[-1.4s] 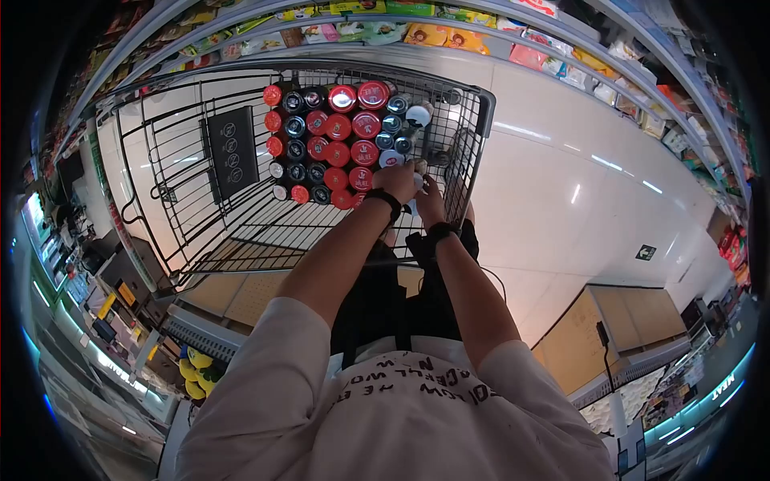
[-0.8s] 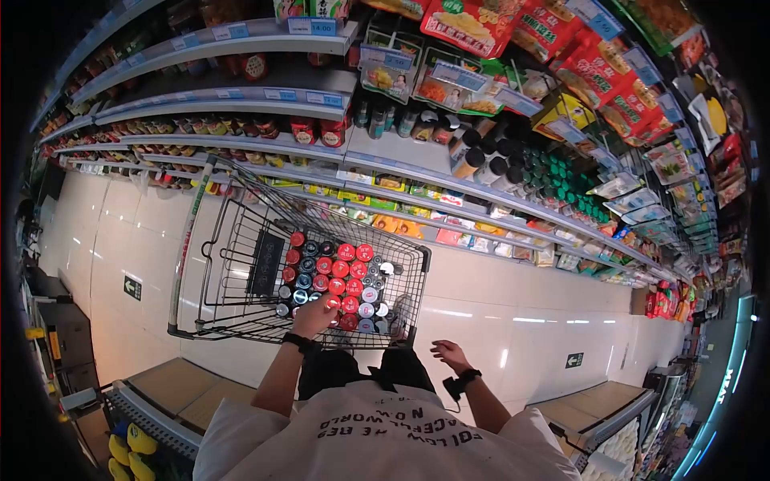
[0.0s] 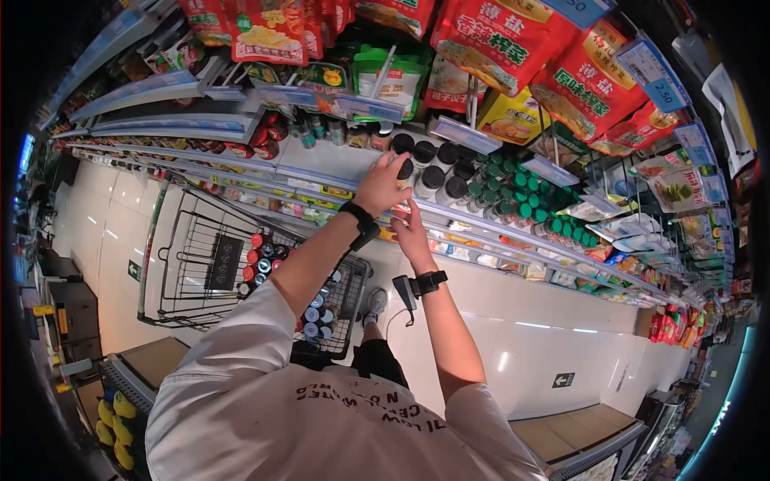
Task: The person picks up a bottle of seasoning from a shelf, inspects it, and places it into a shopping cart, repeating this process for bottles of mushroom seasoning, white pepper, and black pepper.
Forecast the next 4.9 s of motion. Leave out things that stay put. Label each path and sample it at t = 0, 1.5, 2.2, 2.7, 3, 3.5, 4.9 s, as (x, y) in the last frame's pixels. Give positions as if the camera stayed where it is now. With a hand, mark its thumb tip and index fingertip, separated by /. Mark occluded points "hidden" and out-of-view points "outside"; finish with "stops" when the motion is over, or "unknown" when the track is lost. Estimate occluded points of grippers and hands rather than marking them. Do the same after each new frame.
yellow-label seasoning bottle with black cap: (401, 172) (180, 366) (167, 396) (161, 392) (163, 383) (171, 382) (193, 367)
left hand: (407, 187)/(403, 159) (148, 383)/(146, 337) (143, 417)/(134, 380) (124, 391)/(132, 360) (135, 382)/(140, 354) (141, 380)/(147, 356) (163, 362)/(177, 339)
right hand: (393, 221)/(404, 201) (196, 400)/(196, 353) (185, 427)/(182, 381) (173, 427)/(173, 392) (172, 416)/(172, 391) (178, 409)/(184, 385) (198, 395)/(206, 368)

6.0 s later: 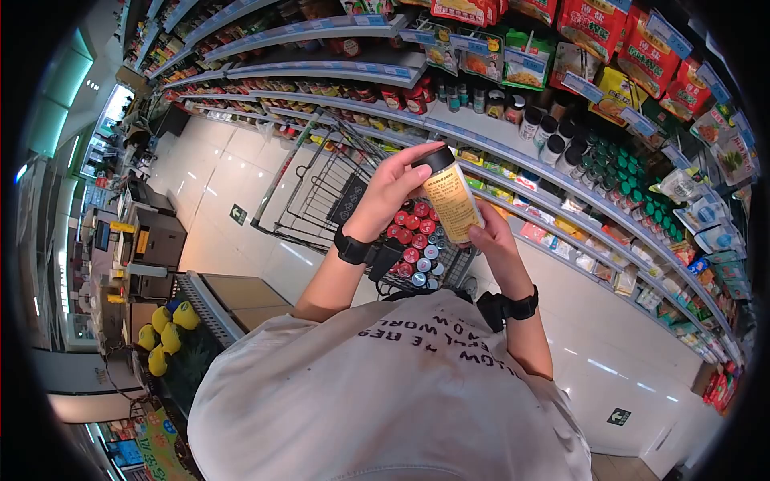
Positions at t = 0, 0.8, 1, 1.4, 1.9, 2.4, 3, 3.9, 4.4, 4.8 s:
yellow-label seasoning bottle with black cap: (449, 194) (421, 194) (419, 201) (430, 191) (436, 199) (434, 199) (435, 210) (430, 209) (438, 203) (438, 211)
left hand: (428, 168)/(442, 148) (418, 172)/(410, 148) (418, 180)/(413, 149) (416, 180)/(408, 151) (430, 195)/(419, 154) (431, 201)/(419, 157) (424, 190)/(425, 176) (419, 205)/(420, 178) stops
right hand: (466, 227)/(462, 200) (456, 214)/(444, 191) (460, 209)/(444, 199) (462, 218)/(459, 183) (480, 218)/(469, 193) (478, 226)/(469, 189) (484, 211)/(470, 216) (468, 227)/(461, 198) (469, 226)/(470, 188) (477, 206)/(463, 216)

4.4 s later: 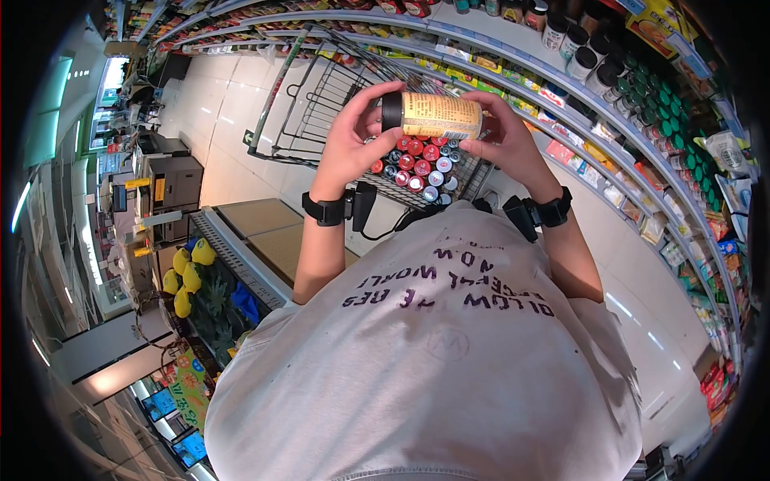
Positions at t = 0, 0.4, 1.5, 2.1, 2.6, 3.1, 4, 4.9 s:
yellow-label seasoning bottle with black cap: (432, 115) (434, 122) (458, 156) (458, 172) stops
left hand: (401, 132)/(398, 87) (399, 125)/(399, 88) (462, 162)/(450, 148) (461, 174)/(460, 161) (459, 172)/(454, 162) (447, 155)/(445, 156) (153, 214)/(153, 121) (59, 325)/(33, 266)
right hand: (463, 146)/(465, 98) (475, 121)/(461, 132) (462, 166)/(463, 165) (466, 170)/(466, 170) (466, 168)/(468, 170) (458, 165)/(464, 165) unknown

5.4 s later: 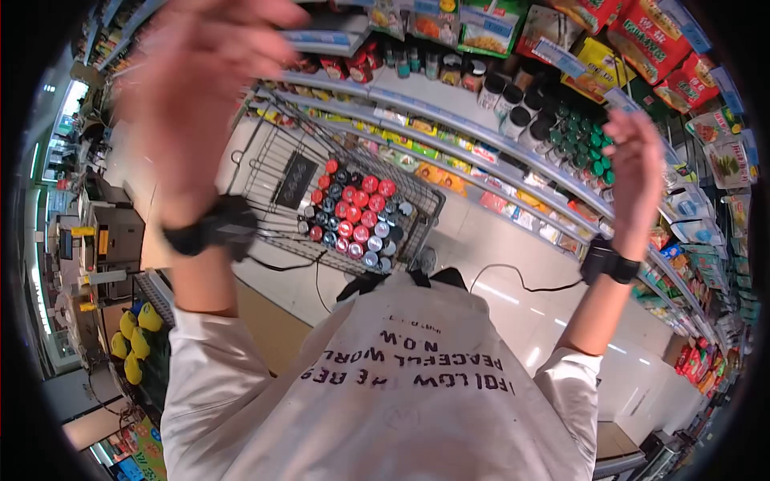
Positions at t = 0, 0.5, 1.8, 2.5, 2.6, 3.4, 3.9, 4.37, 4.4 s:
white and teal MSG bottle with black cap: (515, 123) (512, 109) (305, 229) (250, 248) (243, 251) (221, 266) (229, 261) stops
left hand: (195, 33)/(271, 17) (509, 120)/(513, 110) (283, 226)/(284, 207) (228, 242)/(232, 216) (220, 242)/(229, 218) (200, 247)/(212, 231) (206, 242)/(222, 226) stops
right hand: (654, 144)/(630, 110) (510, 159)/(505, 149) (325, 255)/(330, 227) (261, 280)/(272, 251) (253, 283)/(265, 256) (230, 279)/(239, 270) (244, 269)/(245, 270) (240, 260)/(242, 262) (240, 257)/(240, 263)

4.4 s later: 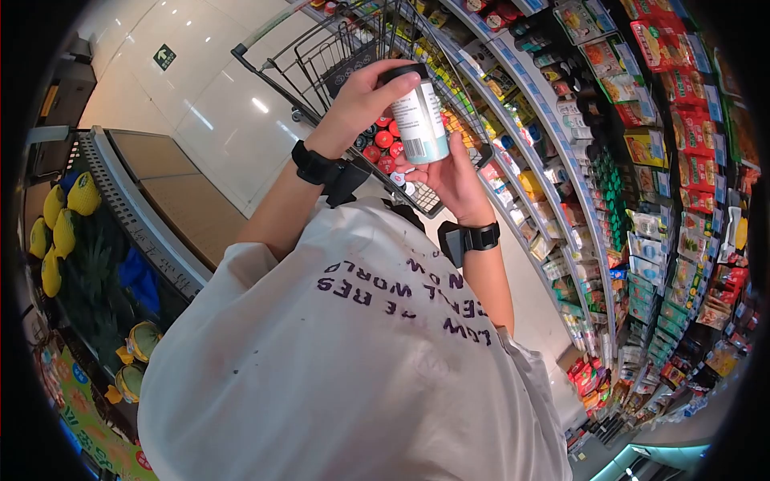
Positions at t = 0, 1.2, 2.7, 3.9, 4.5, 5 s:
white and teal MSG bottle with black cap: (416, 114) (411, 121) (451, 143) (442, 164) (429, 160) (429, 160)
left hand: (410, 75)/(413, 67) (423, 86)/(418, 87) (468, 115)/(472, 103) (461, 177)/(468, 165) (447, 162)/(451, 155) (448, 161)/(449, 152)
right hand: (458, 127)/(409, 129) (447, 137)/(405, 136) (475, 169)/(472, 149) (444, 168)/(447, 172) (440, 161)/(444, 168) (440, 157)/(442, 166)

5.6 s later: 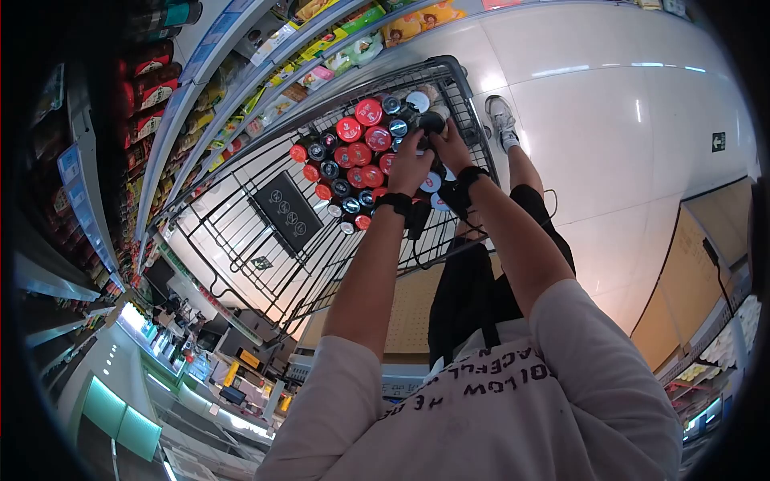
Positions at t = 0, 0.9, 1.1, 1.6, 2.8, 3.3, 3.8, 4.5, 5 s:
white and teal MSG bottle with black cap: (431, 124) (447, 107) (447, 107) (447, 107) (447, 107) (447, 107) (447, 107) hidden hidden
white-label mushroom seasoning bottle with black cap: hidden hidden hidden hidden hidden hidden (83, 151) outside outside
wire shopping cart: (327, 190) (328, 184) (326, 184) (336, 180) (350, 181) stops
left hand: (430, 150)/(419, 127) (234, 341)/(217, 353) (260, 326)/(244, 324) (274, 328)/(253, 330) unknown
right hand: (429, 134)/(447, 118) (491, 237)/(493, 220) (492, 259)/(489, 233) (506, 259)/(507, 241) unknown

